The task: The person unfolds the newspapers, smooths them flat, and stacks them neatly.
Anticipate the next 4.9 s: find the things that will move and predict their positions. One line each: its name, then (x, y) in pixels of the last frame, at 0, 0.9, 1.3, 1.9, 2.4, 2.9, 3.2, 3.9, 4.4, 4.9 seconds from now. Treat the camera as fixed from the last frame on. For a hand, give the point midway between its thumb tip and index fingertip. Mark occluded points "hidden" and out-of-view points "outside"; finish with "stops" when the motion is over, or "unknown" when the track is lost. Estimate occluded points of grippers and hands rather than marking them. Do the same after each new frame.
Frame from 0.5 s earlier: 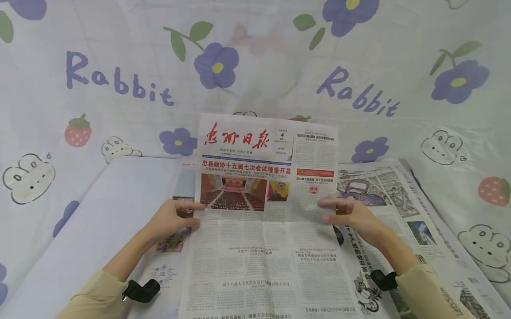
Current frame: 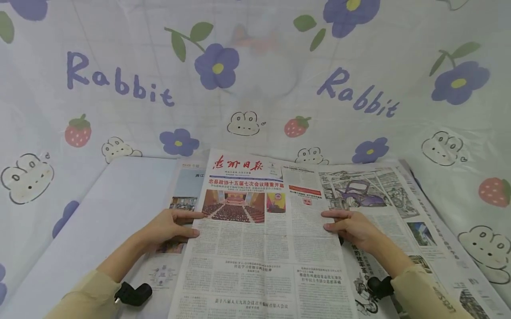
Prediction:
left hand: (213, 217) (212, 218) (213, 218) (212, 217) (285, 255) (324, 254) (328, 249) stops
right hand: (321, 214) (319, 213) (319, 213) (322, 217) (338, 232) (335, 245) (331, 243) (325, 246) stops

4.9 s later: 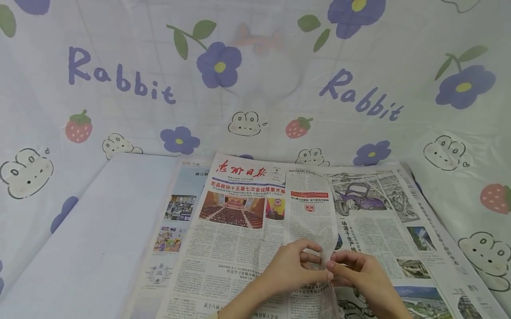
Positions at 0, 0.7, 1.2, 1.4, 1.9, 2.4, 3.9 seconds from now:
newspaper with red masthead: (259, 239) (258, 238) (258, 238) (258, 239) (257, 241) (258, 239) (299, 236)
left hand: (325, 252) (324, 251) (322, 253) (323, 255) (321, 254) (317, 253) (236, 226)
right hand: (325, 249) (325, 250) (321, 253) (320, 254) (320, 254) (325, 253) (376, 255)

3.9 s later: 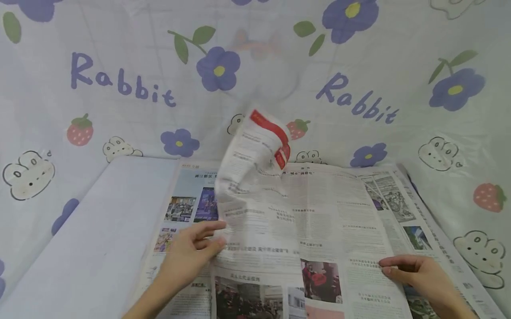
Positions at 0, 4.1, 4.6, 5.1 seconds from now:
newspaper with red masthead: (297, 235) (295, 243) stops
left hand: (235, 225) (159, 246) (146, 241) (152, 235)

